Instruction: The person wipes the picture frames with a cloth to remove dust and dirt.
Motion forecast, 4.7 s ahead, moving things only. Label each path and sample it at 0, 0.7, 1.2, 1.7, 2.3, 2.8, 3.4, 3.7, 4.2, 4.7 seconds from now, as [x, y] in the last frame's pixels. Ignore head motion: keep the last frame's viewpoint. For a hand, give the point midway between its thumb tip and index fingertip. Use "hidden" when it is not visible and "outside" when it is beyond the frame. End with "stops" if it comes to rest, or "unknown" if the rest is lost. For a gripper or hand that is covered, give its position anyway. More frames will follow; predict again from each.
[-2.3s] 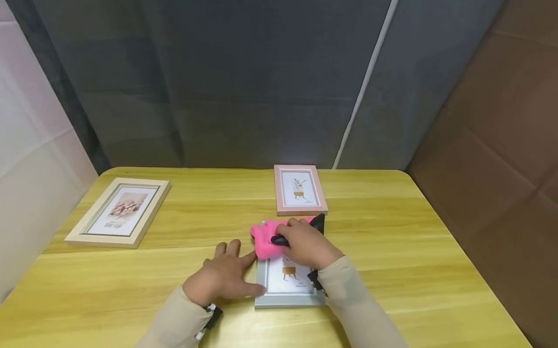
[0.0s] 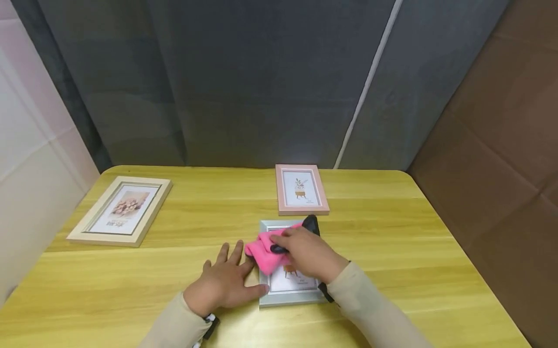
pink and black cloth: [277, 246] [276, 265] [277, 233] [279, 258] [275, 284] [285, 272] [294, 267] [271, 291] [300, 263] [290, 271]
left hand: [251, 271] [251, 274] [250, 269] [246, 264] [250, 243] [245, 239] stops
right hand: [265, 247] [264, 268] [263, 238] [270, 257] [263, 288] [274, 278] [281, 275] [262, 293] [290, 269] [281, 276]

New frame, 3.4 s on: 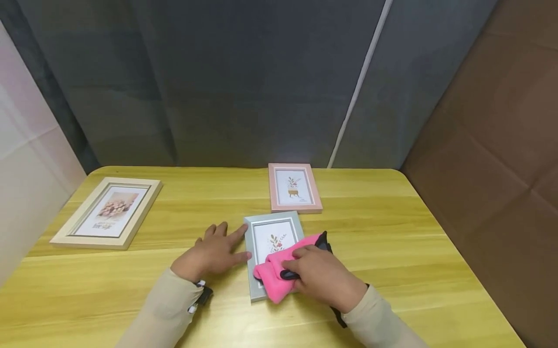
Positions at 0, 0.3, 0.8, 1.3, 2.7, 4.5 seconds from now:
pink and black cloth: [287, 268] [263, 292] [294, 263] [283, 271] [289, 229] hidden
right hand: [274, 276] [254, 295] [283, 270] [274, 277] [279, 230] unknown

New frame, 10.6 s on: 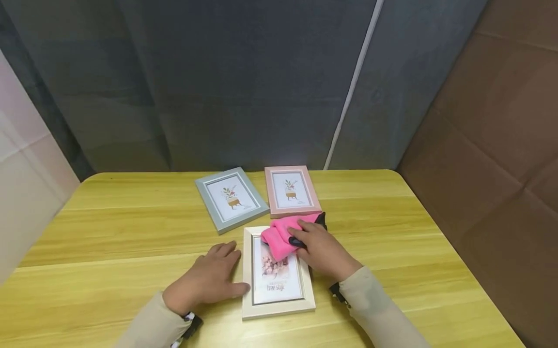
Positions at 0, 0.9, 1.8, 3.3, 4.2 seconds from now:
pink and black cloth: [290, 235] [293, 275] [293, 279] [287, 242] [287, 247]
right hand: [281, 240] [281, 278] [283, 288] [279, 248] [277, 251]

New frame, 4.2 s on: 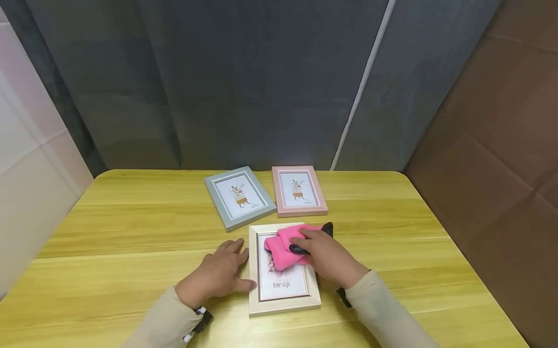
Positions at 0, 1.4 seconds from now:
pink and black cloth: [294, 246] [293, 259]
right hand: [284, 249] [286, 262]

